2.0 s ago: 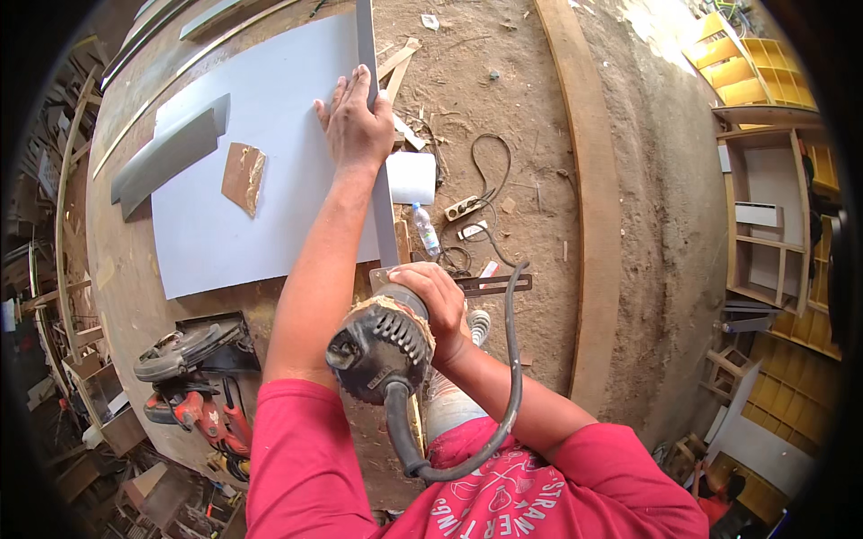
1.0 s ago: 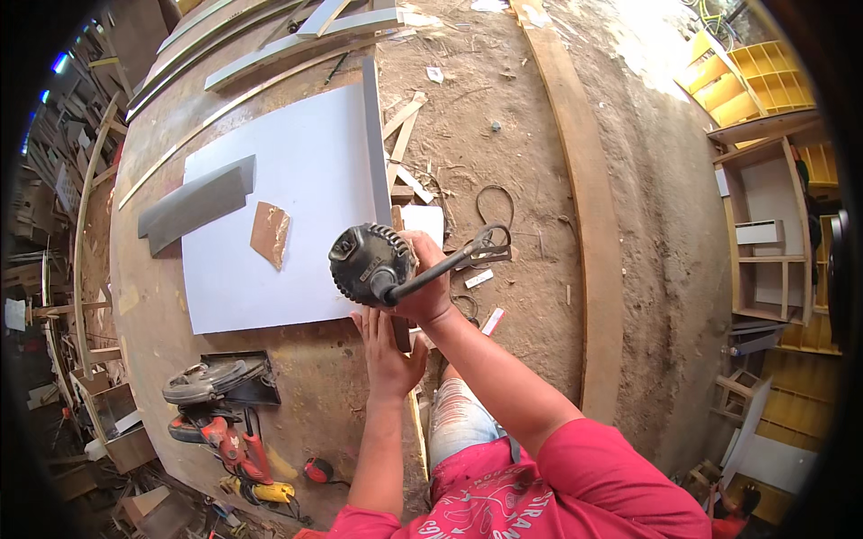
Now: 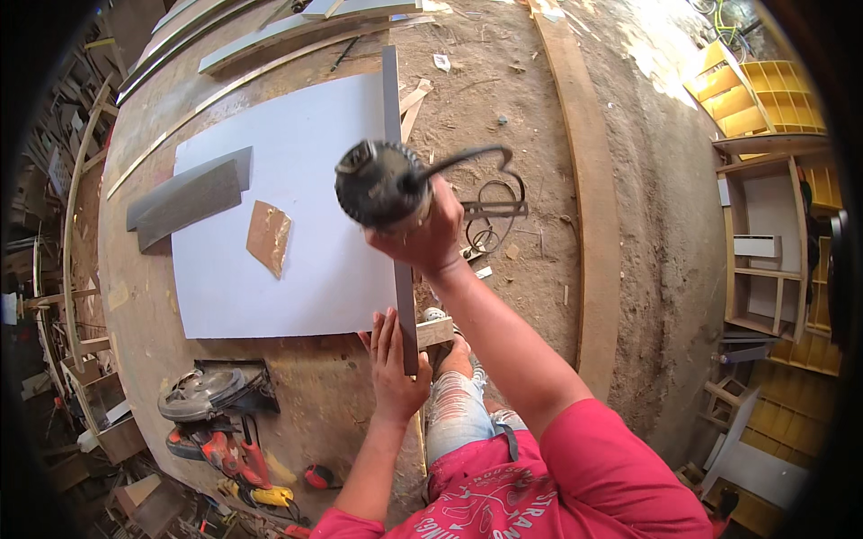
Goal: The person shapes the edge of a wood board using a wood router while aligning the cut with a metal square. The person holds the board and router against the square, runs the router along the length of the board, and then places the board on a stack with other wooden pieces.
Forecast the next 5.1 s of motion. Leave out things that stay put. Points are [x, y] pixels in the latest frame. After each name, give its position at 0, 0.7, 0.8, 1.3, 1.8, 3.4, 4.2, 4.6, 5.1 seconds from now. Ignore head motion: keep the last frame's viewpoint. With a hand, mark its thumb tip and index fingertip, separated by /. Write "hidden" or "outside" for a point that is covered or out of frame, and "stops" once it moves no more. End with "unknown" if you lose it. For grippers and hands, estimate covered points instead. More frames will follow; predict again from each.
handheld wood router: [387, 189] [385, 95] [385, 99] [375, 104] [363, 21] [620, 161] [611, 222] [610, 236] [614, 242]
narrow wood board with gray laminate: [399, 226] [397, 202] [397, 197] [389, 179] [385, 170] [426, 111] [349, 185] [329, 226] [354, 244]
left hand: [418, 357]/[396, 317] [431, 342]/[387, 301] [433, 291]/[377, 256] [404, 242]/[378, 201] [404, 243]/[376, 207] [384, 147]/[400, 171] [288, 167]/[305, 168] [249, 199]/[273, 178] [252, 199]/[273, 188]
right hand: [366, 222]/[401, 181] [363, 122]/[390, 98] [364, 128]/[394, 105] [355, 119]/[385, 89] [351, 45]/[377, 22] [581, 184]/[592, 152] [561, 245]/[585, 204] [557, 259]/[584, 217] [559, 263]/[587, 219]

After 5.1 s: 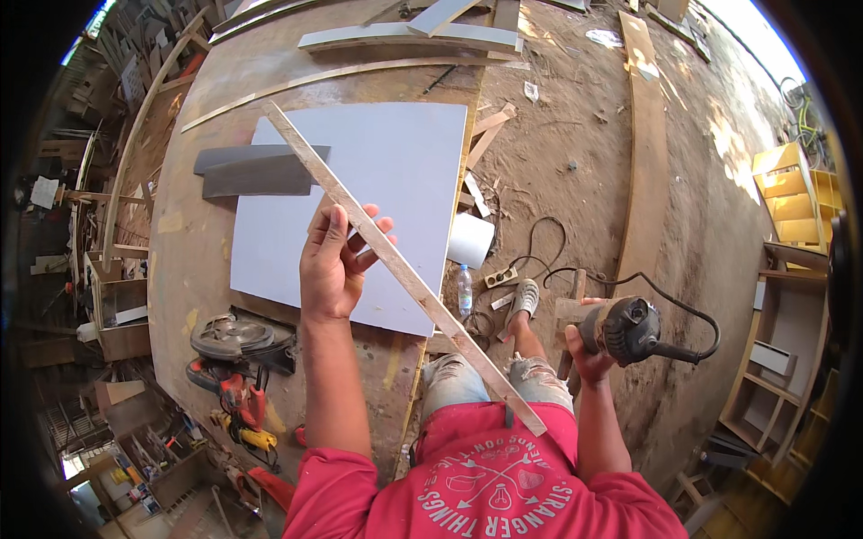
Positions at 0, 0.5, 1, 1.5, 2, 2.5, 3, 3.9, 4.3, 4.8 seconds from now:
handheld wood router: [618, 329] [602, 345] [518, 396] [447, 429] [419, 403] [440, 309] [431, 309] [443, 322] [452, 185] [437, 194]
narrow wood board with gray laminate: [405, 274] [403, 250] [446, 244] [446, 243] [449, 239] [446, 239] [442, 235] [458, 240] [453, 249] [452, 238]
left hand: [332, 212]/[351, 206] [369, 174]/[373, 185] [461, 175]/[448, 181] [465, 173]/[447, 158] [463, 176]/[449, 160] [459, 176]/[442, 160] [436, 341]/[419, 321] [435, 379]/[429, 356] [436, 374]/[423, 339] [454, 283]/[439, 254]
right hand: [567, 330]/[602, 302] [552, 343]/[589, 316] [472, 387]/[507, 356] [424, 409]/[451, 380] [415, 382]/[432, 353] [423, 296]/[445, 270] [426, 290]/[444, 268] [432, 294]/[452, 271] [425, 209]/[462, 177] [420, 216]/[454, 181]

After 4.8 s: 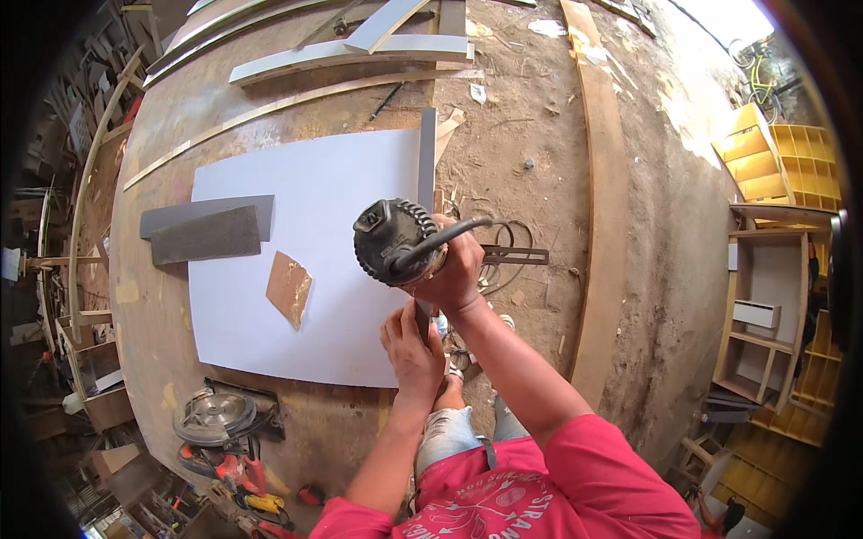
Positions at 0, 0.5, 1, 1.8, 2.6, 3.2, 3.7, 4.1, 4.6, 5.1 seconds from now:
handheld wood router: [402, 244] [402, 163] [413, 69] [609, 193] [621, 319] [537, 374] [509, 361] [508, 346] [511, 307] [553, 366]
narrow wood board with gray laminate: [423, 280] [422, 264] [424, 256] [429, 259] [355, 321] [343, 325] [338, 324] [334, 324] [332, 326] [342, 325]
left hand: [433, 328]/[412, 301] [427, 330]/[410, 303] [430, 333]/[411, 304] [431, 363]/[414, 338] [305, 330]/[309, 309] [434, 328]/[431, 293] [434, 322]/[438, 304] [436, 322]/[438, 305] [440, 322]/[436, 308] [433, 324]/[433, 308]
right hand: [387, 270]/[420, 227] [391, 191]/[425, 161] [395, 105]/[427, 86] [557, 201]/[574, 178] [573, 331]/[604, 300] [487, 374]/[517, 329] [456, 364]/[484, 314] [455, 353]/[483, 302] [453, 315]/[487, 268] [494, 369]/[526, 320]

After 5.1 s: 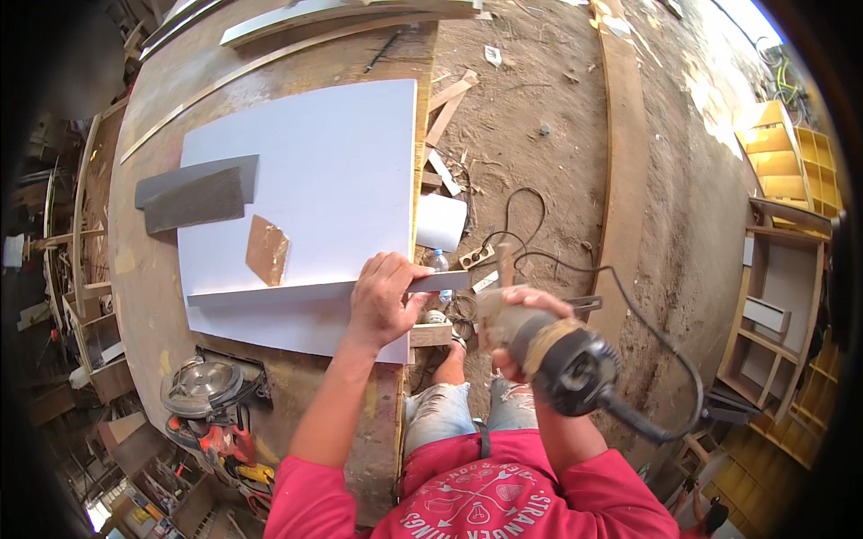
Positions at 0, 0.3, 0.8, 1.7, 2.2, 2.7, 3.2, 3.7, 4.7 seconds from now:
handheld wood router: [556, 353] [485, 361] [489, 330] [603, 312] [572, 344] [482, 352] [504, 307] [560, 236] [588, 313]
narrow wood board with gray laminate: [326, 291] [327, 289] [324, 290] [341, 288] [343, 288] [327, 289] [315, 291] [319, 322] [305, 340]
small brown wood scrap: [267, 249] [267, 249] [267, 249] [267, 249] [267, 249] [267, 249] [267, 249] [267, 249] [245, 305]
left hand: [426, 293]/[427, 276] [417, 294]/[424, 266] [422, 291]/[430, 249] [466, 282]/[451, 267] [426, 282]/[407, 263] [419, 293]/[412, 275] [426, 292]/[414, 273] [414, 336]/[409, 317] [277, 319]/[267, 326]
right hand: [488, 350]/[529, 297] [458, 336]/[478, 295] [454, 303]/[472, 263] [544, 316]/[579, 272] [521, 343]/[554, 291] [454, 324]/[474, 287] [449, 301]/[483, 251] [487, 253]/[521, 196] [534, 329]/[564, 285]

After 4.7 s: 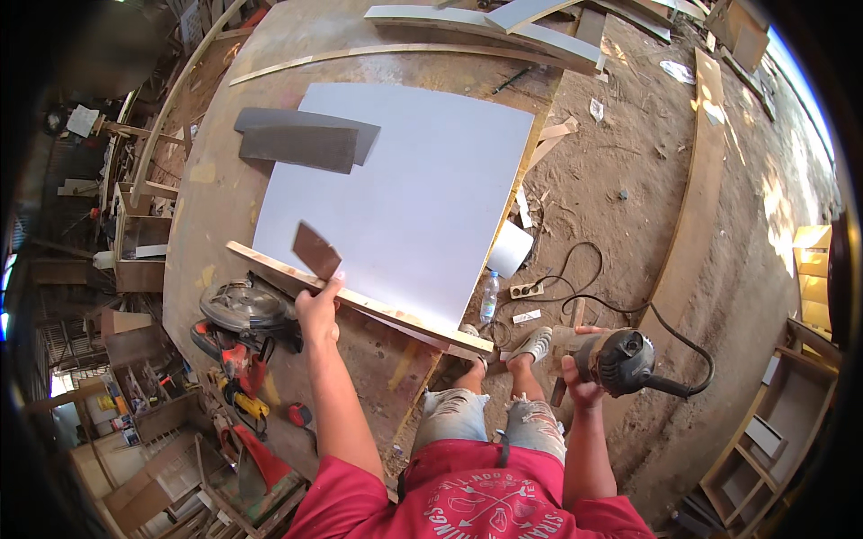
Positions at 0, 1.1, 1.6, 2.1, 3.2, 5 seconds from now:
handheld wood router: [612, 360] [614, 354] [607, 354] [605, 356] [581, 304] [618, 329]
narrow wood board with gray laminate: [357, 302] [319, 257] [315, 257] [327, 251] [355, 251] [380, 227]
small brown wood scrap: [317, 251] [325, 208] [310, 199] [315, 169] [400, 227] [351, 183]
left hand: [341, 275]/[327, 277] [301, 215]/[285, 215] [302, 214]/[295, 217] [304, 188]/[305, 207] [383, 249]/[364, 228] [379, 203]/[367, 203]
right hand: [563, 359]/[601, 329] [564, 360]/[597, 332] [561, 362]/[586, 338] [560, 365]/[583, 339] [526, 335]/[544, 276] [571, 354]/[583, 321]

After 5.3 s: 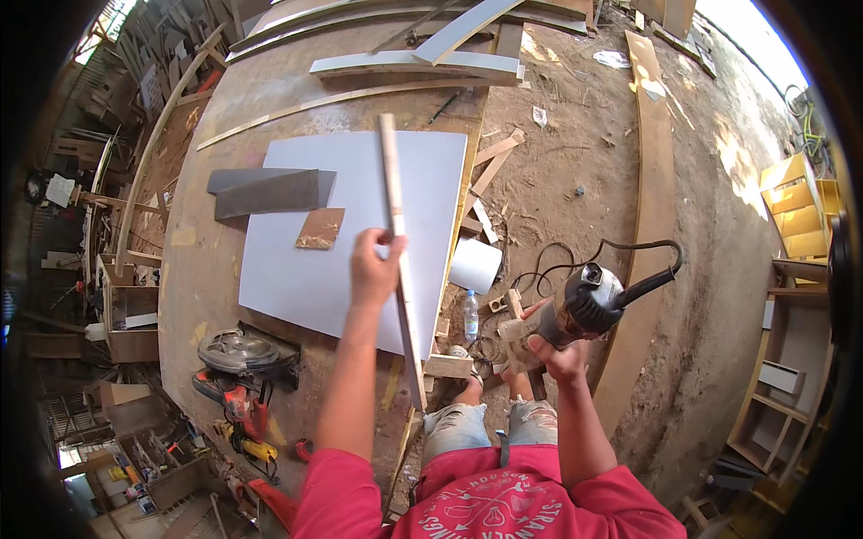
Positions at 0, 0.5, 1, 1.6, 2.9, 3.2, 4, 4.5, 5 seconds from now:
handheld wood router: [573, 311] [511, 375] [426, 443] [415, 441] [424, 361] [425, 323] [453, 297] [438, 267] [420, 320]
narrow wood board with gray laminate: [402, 263] [436, 275] [439, 283] [437, 278] [437, 269] [431, 263] [450, 248] [440, 236] [443, 257]
left hand: [402, 238]/[387, 239] [455, 220]/[436, 218] [459, 206]/[442, 205] [459, 201]/[442, 197] [455, 204]/[446, 171] [436, 208]/[426, 185] [436, 375]/[424, 345] [440, 336]/[420, 310] [432, 365]/[430, 354]
right hand: [529, 342]/[538, 309] [460, 378]/[494, 338] [417, 430]/[430, 397] [401, 423]/[423, 395] [415, 346]/[435, 314] [417, 318]/[438, 288] [428, 289]/[446, 262] [420, 280]/[444, 247] [419, 304]/[440, 278]

